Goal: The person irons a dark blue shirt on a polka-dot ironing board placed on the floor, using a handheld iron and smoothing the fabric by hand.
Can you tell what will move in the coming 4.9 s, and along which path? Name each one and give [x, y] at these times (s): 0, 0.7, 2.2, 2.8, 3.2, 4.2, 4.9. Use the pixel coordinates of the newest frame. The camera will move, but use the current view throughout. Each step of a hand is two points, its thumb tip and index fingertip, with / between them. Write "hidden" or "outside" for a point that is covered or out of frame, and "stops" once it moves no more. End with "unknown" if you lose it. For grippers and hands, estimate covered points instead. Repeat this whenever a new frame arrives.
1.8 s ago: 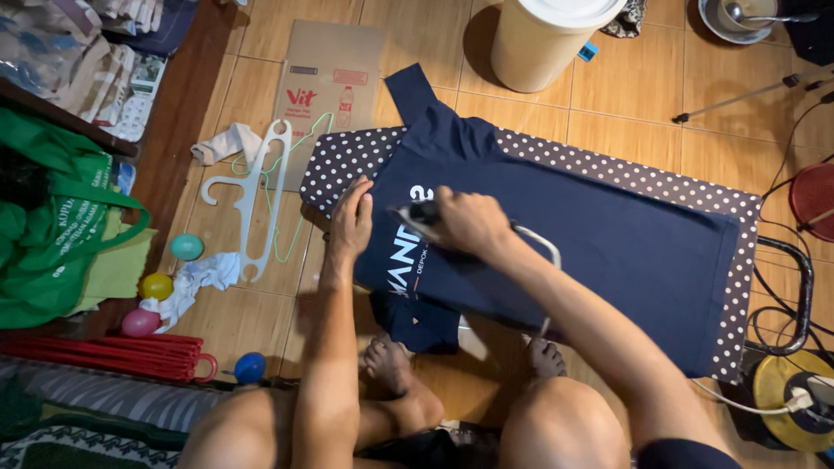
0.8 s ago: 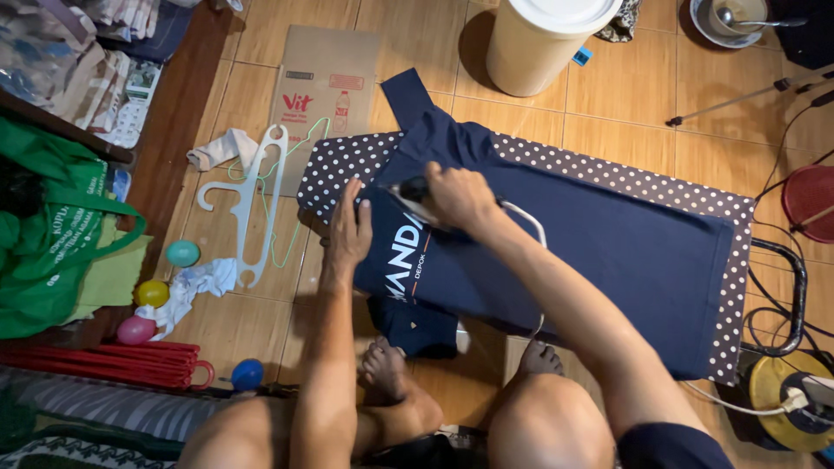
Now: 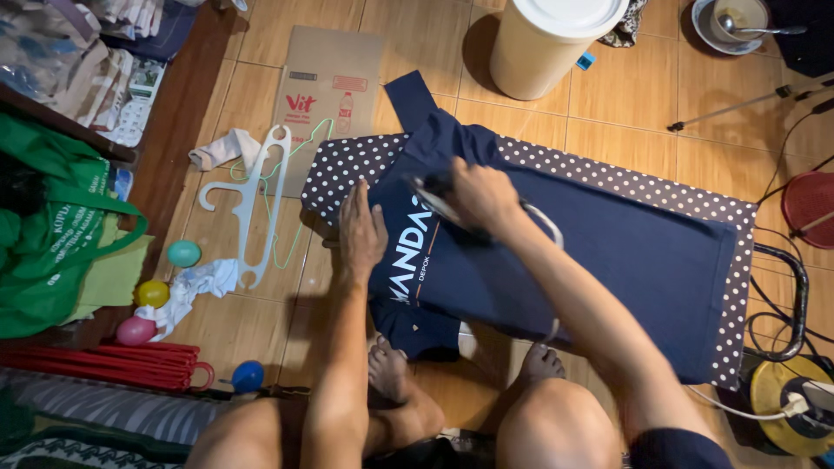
black clothes iron: [456, 206] [517, 215] [455, 293] [484, 300] [618, 296] [669, 259] [761, 349]
left hand: [377, 203]/[360, 178] [377, 210]/[378, 187] [375, 204]/[377, 189] [377, 207]/[377, 190] [388, 216]/[378, 191] [513, 237]/[502, 204] [507, 228]/[497, 202]
right hand: [457, 188]/[467, 175] [513, 201]/[533, 185] [453, 296]/[459, 270] [476, 293]/[492, 275] [622, 270]/[650, 270] [654, 241]/[678, 238] [715, 313]/[750, 324]

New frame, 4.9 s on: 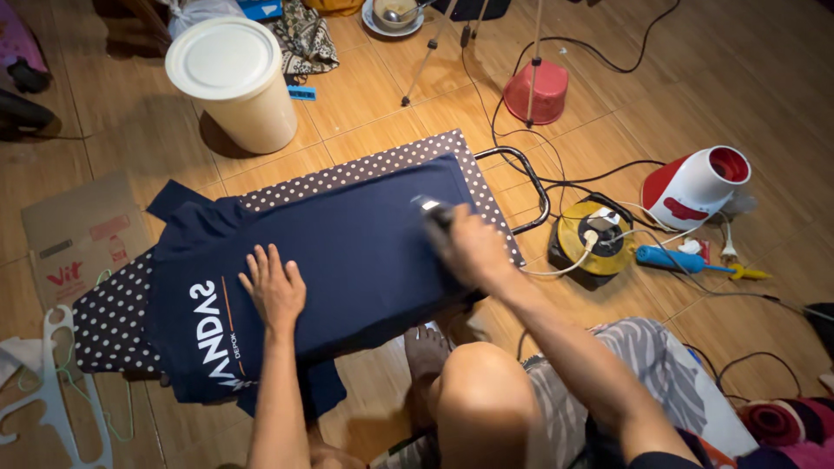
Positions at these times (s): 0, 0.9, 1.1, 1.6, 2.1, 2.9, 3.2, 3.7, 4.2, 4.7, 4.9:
black clothes iron: [444, 237] [508, 248] [539, 217] [522, 141] [515, 160] [501, 161] stops
dark blue printed T-shirt: [317, 274] [317, 274] [317, 274] [317, 274] [317, 274] [321, 270] [316, 263] [317, 252] [316, 251] [308, 248] [304, 243]
left hand: [289, 263]/[270, 248] [347, 260]/[322, 239] [409, 265]/[389, 237] [433, 272]/[415, 239] [431, 270]/[413, 238] [289, 295]/[250, 283] [278, 265]/[238, 252] [264, 214]/[227, 202] [264, 203]/[229, 193] [265, 229]/[232, 212] [271, 269]/[252, 254]
right hand: [430, 229]/[462, 220] [510, 223]/[527, 216] [543, 204]/[562, 193] [529, 154]/[541, 155] [518, 180]/[541, 179] [416, 257]/[432, 220] [404, 231]/[419, 196] [387, 184]/[403, 151] [382, 174]/[397, 144] [440, 180]/[450, 158] [476, 227]/[484, 221]

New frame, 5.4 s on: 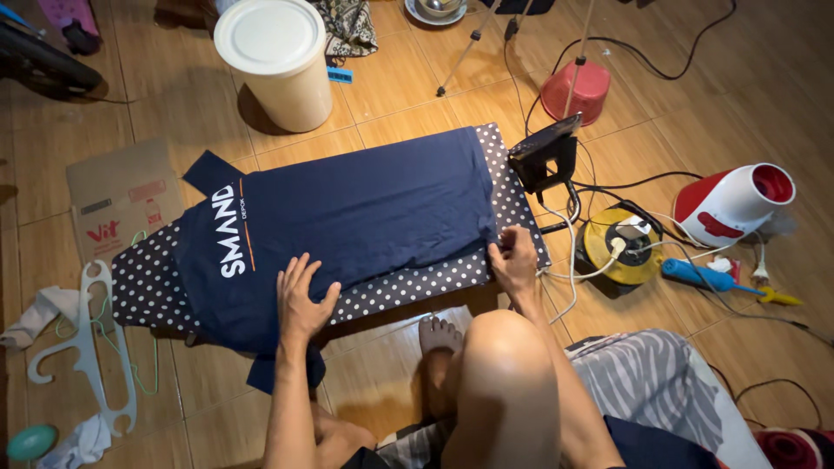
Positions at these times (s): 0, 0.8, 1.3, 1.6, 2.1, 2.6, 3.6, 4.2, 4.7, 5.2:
black clothes iron: [546, 154] [546, 154] [546, 154] [546, 154] [546, 154] [546, 154] [536, 153] [407, 233] [363, 269] [339, 278]
left hand: [337, 285]/[318, 262] [295, 313]/[298, 303] [293, 314]/[294, 308] [292, 316]/[297, 303] [293, 316]/[301, 304] [326, 305]/[327, 291] [519, 293]/[517, 257] [529, 284]/[528, 276] [526, 291]/[526, 278] [531, 277]/[528, 263]
right hand: [492, 241]/[506, 231] [507, 244]/[512, 238] [518, 243]/[517, 237] [503, 245]/[510, 242] [517, 246]/[524, 246] [510, 248]/[519, 247] [542, 163]/[551, 156] [402, 249]/[412, 227] [353, 283]/[358, 259] [328, 298]/[334, 274]

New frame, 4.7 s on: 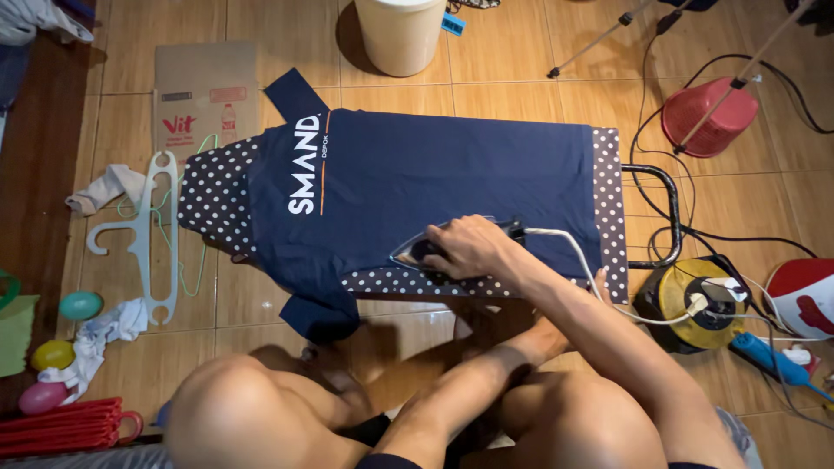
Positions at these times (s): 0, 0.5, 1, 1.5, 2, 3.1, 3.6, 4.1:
black clothes iron: [450, 253] [422, 254] [446, 252] [503, 253] [565, 261] [698, 302] [705, 335] [693, 355]
dark blue printed T-shirt: [417, 198] [417, 198] [417, 198] [417, 198] [417, 198] [434, 187] [430, 194] [430, 197]
left hand: [590, 318]/[594, 304] [600, 306]/[602, 290] [591, 307]/[594, 290] [443, 265]/[447, 263] [392, 249]/[375, 215] [579, 282]/[596, 266] [596, 276]/[600, 273] [607, 278]/[608, 279]
right hand: [428, 260]/[437, 235] [399, 267]/[409, 243] [423, 262]/[432, 239] [473, 255]/[490, 235] [539, 258]/[565, 247] [699, 273]/[721, 285] [706, 314]/[719, 316] [694, 332]/[708, 334]

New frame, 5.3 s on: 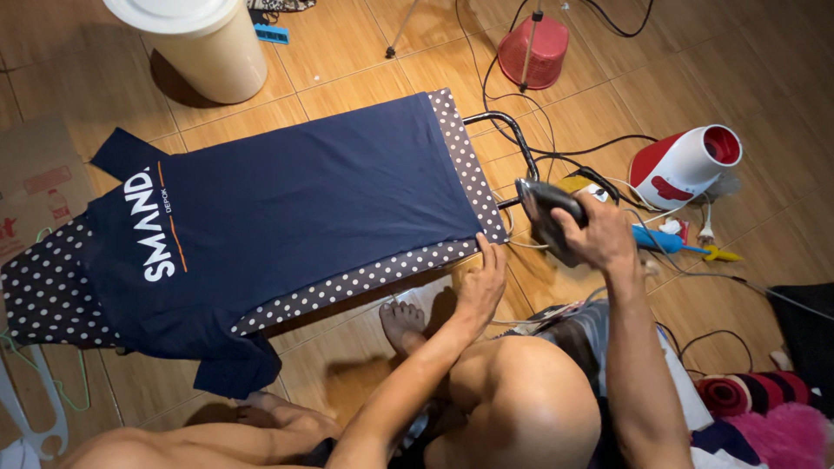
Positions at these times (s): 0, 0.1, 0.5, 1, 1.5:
black clothes iron: [554, 221] [548, 202] [456, 197] [421, 217] [408, 217]
left hand: [488, 266]/[488, 243] [490, 266]/[490, 243] [490, 275]/[492, 251] [493, 291]/[493, 279] [486, 284]/[486, 268]
right hand: [555, 212]/[570, 202] [544, 199]/[557, 180] [454, 234]/[448, 216] [410, 256]/[400, 236] [405, 258]/[396, 238]

